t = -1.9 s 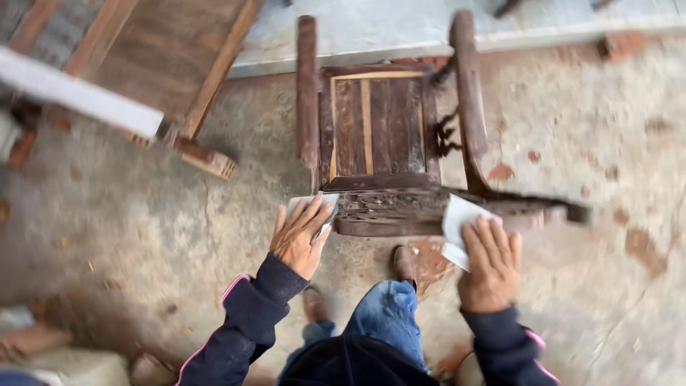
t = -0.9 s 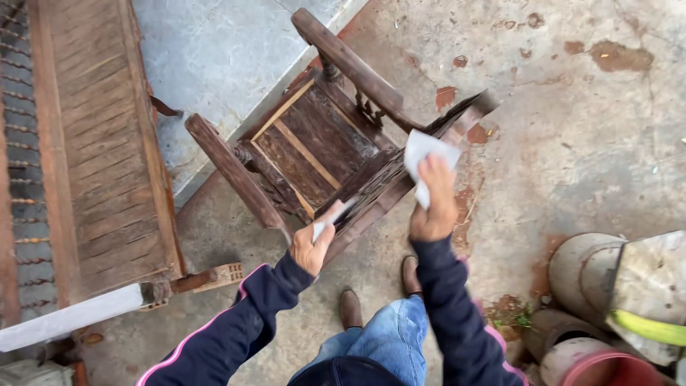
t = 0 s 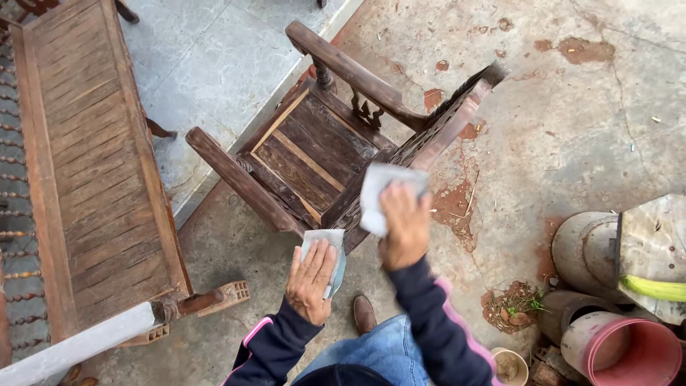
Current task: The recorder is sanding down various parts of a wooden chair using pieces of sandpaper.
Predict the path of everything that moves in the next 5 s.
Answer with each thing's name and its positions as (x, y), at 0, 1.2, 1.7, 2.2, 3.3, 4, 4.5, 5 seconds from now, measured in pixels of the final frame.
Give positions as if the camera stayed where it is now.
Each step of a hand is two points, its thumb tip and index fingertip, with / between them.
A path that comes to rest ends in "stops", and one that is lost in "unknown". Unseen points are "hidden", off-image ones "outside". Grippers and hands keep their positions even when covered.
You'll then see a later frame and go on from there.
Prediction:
folded grey-white sandpaper sheet: (325, 255) (367, 202) (368, 197) (368, 194) (362, 201) (363, 200) (367, 192) (365, 186)
folded grey-white sandpaper sheet: (390, 196) hidden hidden (414, 178) (463, 111) (384, 211) (404, 181) (400, 176)
left hand: (326, 283)/(329, 248) (364, 215)/(367, 180) (363, 210)/(366, 173) (363, 211)/(366, 175) (360, 217)/(362, 179) (360, 216)/(363, 179) (361, 210)/(367, 169) (359, 206)/(365, 165)
right hand: (393, 218)/(386, 192) (379, 214)/(387, 192) (377, 212)/(385, 191) (409, 174)/(419, 153) (448, 117)/(443, 112) (381, 207)/(385, 188) (396, 181)/(392, 171) (389, 177)/(383, 170)

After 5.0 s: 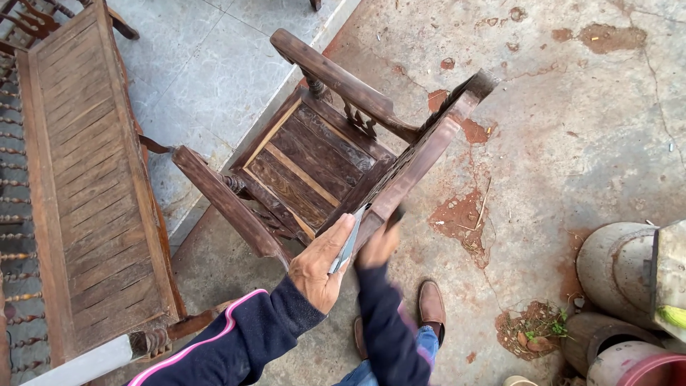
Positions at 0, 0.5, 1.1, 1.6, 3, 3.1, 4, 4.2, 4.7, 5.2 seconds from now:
folded grey-white sandpaper sheet: (348, 240) (348, 244) (348, 253) (352, 251) (322, 254) (323, 255) (326, 253) (322, 252) (325, 257) (319, 262)
folded grey-white sandpaper sheet: (396, 217) (412, 211) (391, 244) (383, 248) (425, 190) (426, 198) (374, 245) (426, 179) (412, 199) (372, 243)
left hand: (342, 260)/(347, 218) (343, 262)/(348, 221) (343, 268)/(347, 228) (344, 268)/(352, 228) (314, 269)/(318, 235) (315, 271)/(321, 237) (320, 268)/(325, 233) (316, 266)/(322, 233) (324, 270)/(326, 240) (318, 273)/(322, 245)
right hand: (383, 218)/(378, 208) (403, 212)/(392, 206) (392, 229)/(388, 218) (386, 240)/(391, 221) (418, 191)/(415, 181) (422, 190)/(420, 177) (368, 239)/(369, 227) (413, 174)/(407, 180) (397, 201)/(392, 192) (363, 241)/(360, 240)

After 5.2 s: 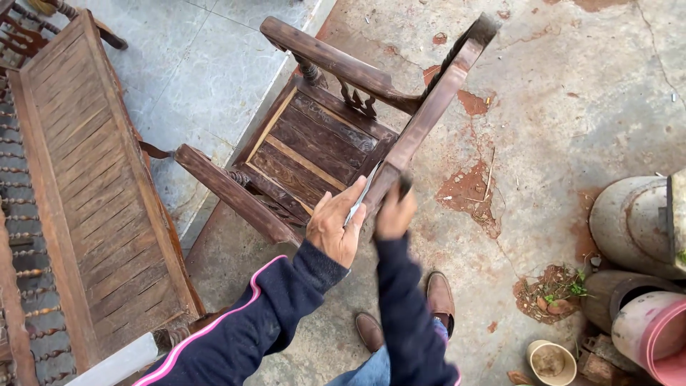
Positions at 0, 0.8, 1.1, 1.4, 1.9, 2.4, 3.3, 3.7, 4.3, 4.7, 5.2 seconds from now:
folded grey-white sandpaper sheet: (361, 196) (363, 198) (365, 195) (374, 200) (378, 196) (380, 194) (382, 191) (381, 192) (383, 187) (380, 187) (378, 191)
folded grey-white sandpaper sheet: (404, 186) (363, 261) (422, 179) (435, 172) (459, 137) (462, 140) (428, 188) (440, 173) (394, 225) (447, 134) (462, 122)
left hand: (362, 208)/(362, 178) (363, 204)/(366, 182) (368, 200)/(369, 177) (378, 201)/(379, 179) stops
right hand: (395, 183)/(390, 185) (353, 254)/(370, 225) (415, 175)/(425, 148) (428, 161)/(440, 133) (448, 133)/(449, 116) (455, 132)/(467, 109) (418, 184)/(435, 156) (430, 167)/(443, 142) (389, 218)/(392, 197) (438, 133)/(429, 130) (450, 125)/(440, 127)

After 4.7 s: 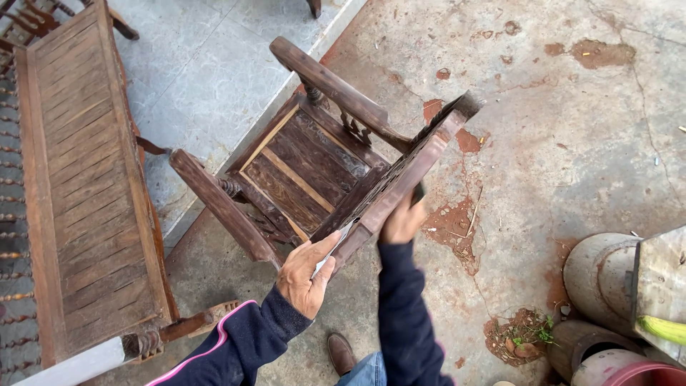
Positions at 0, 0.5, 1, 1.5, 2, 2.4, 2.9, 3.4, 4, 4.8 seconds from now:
folded grey-white sandpaper sheet: (418, 193) (434, 184) (384, 220) (411, 195) (446, 160) (456, 158) (436, 185) (415, 204) (448, 160) (426, 205)
left hand: (330, 261)/(335, 235) (330, 264)/(335, 237) (337, 268)/(338, 243) (340, 272)/(336, 245) stops
right hand: (409, 191)/(402, 185) (422, 185)/(413, 184) (393, 235)/(379, 212) (426, 218)/(399, 196) (439, 178)/(437, 157) (443, 181)/(449, 165) (428, 207)/(424, 186) (416, 217)/(407, 195) (445, 178)/(442, 162) (426, 217)/(411, 203)

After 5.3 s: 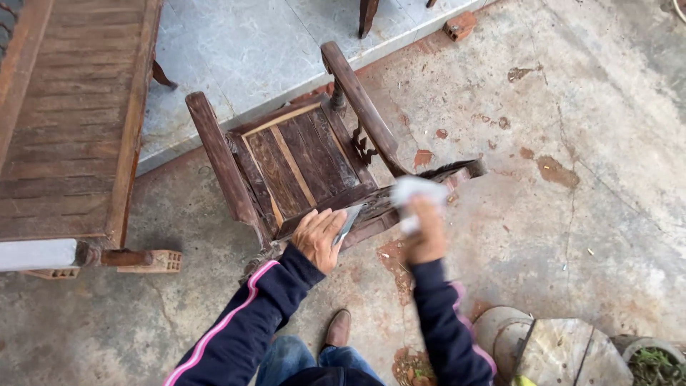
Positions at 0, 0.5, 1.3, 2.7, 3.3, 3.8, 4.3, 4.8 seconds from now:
folded grey-white sandpaper sheet: (344, 222) (347, 219) (340, 215) (249, 266) (253, 260) stops
folded grey-white sandpaper sheet: (418, 200) (404, 213) (388, 221) (289, 263) (359, 229) (351, 240) (368, 222) (348, 235)
left hand: (339, 236)/(343, 209) (340, 237)/(344, 209) (338, 231)/(339, 203) (250, 270)/(249, 249) stops
right hand: (418, 221)/(413, 201) (403, 230)/(395, 217) (386, 243)/(376, 220) (289, 276)/(279, 256) (352, 254)/(354, 230) (350, 259)/(341, 234) (362, 245)/(356, 217) (340, 245)/(332, 232)

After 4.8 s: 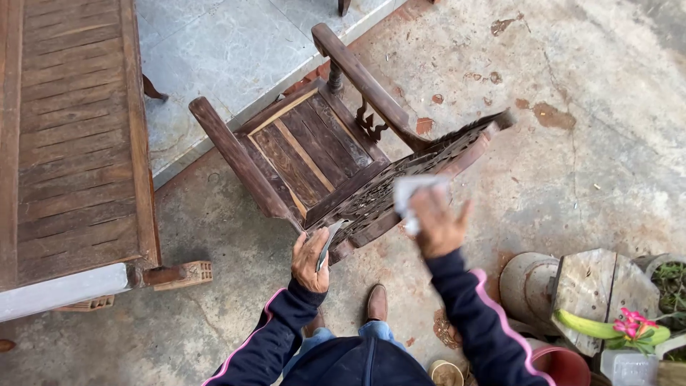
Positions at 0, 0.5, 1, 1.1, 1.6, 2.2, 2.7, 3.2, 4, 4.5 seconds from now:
folded grey-white sandpaper sheet: (326, 243) (324, 243) (323, 245) (325, 241) (314, 243) (316, 248) (325, 245) (466, 179) (464, 176) (462, 174)
folded grey-white sandpaper sheet: (419, 200) (418, 198) (453, 171) (398, 208) (372, 237) (366, 232) (471, 165) (507, 125) (509, 118) (511, 113)
left hand: (324, 253)/(323, 233) (322, 252)/(320, 233) (321, 253)/(319, 234) (322, 253)/(320, 234) (315, 256)/(311, 236) (314, 257)/(310, 236) (322, 261)/(317, 236) (483, 189)/(467, 168) (485, 174)/(470, 158) (482, 179)/(470, 163)
right hand: (412, 212)/(402, 201) (410, 214)/(404, 199) (460, 192)/(453, 167) (398, 231)/(390, 210) (375, 262)/(360, 237) (366, 246)/(357, 230) (477, 191)/(466, 168) (510, 136)/(500, 125) (510, 131)/(503, 119) (512, 120)/(509, 114)

